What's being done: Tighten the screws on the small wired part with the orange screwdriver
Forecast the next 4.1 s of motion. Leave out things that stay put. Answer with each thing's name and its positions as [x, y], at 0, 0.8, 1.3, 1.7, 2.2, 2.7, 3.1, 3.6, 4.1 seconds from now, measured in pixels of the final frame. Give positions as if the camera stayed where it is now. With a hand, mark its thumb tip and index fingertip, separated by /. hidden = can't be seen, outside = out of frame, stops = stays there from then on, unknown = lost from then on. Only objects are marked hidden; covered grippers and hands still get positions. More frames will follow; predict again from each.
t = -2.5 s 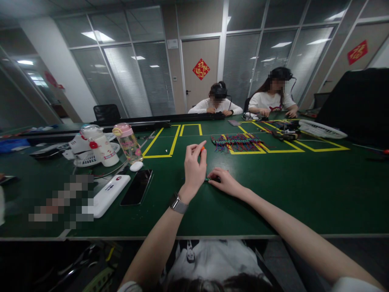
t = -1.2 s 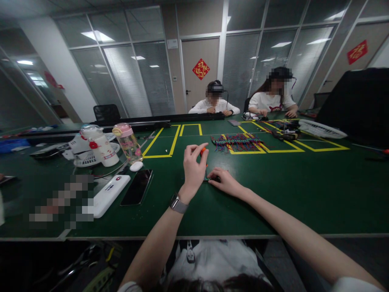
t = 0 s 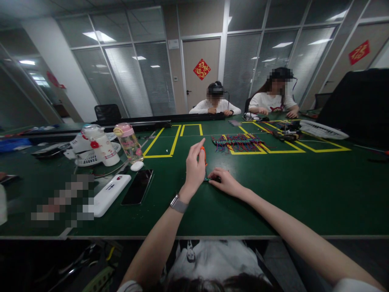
left hand: [206, 150]/[207, 141] [210, 152]/[210, 143] [209, 152]/[212, 148] [206, 151]/[204, 145] [203, 150]/[204, 147] [201, 152]/[207, 145] [207, 152]/[210, 142] [204, 150]/[205, 143] [202, 149]/[204, 140]

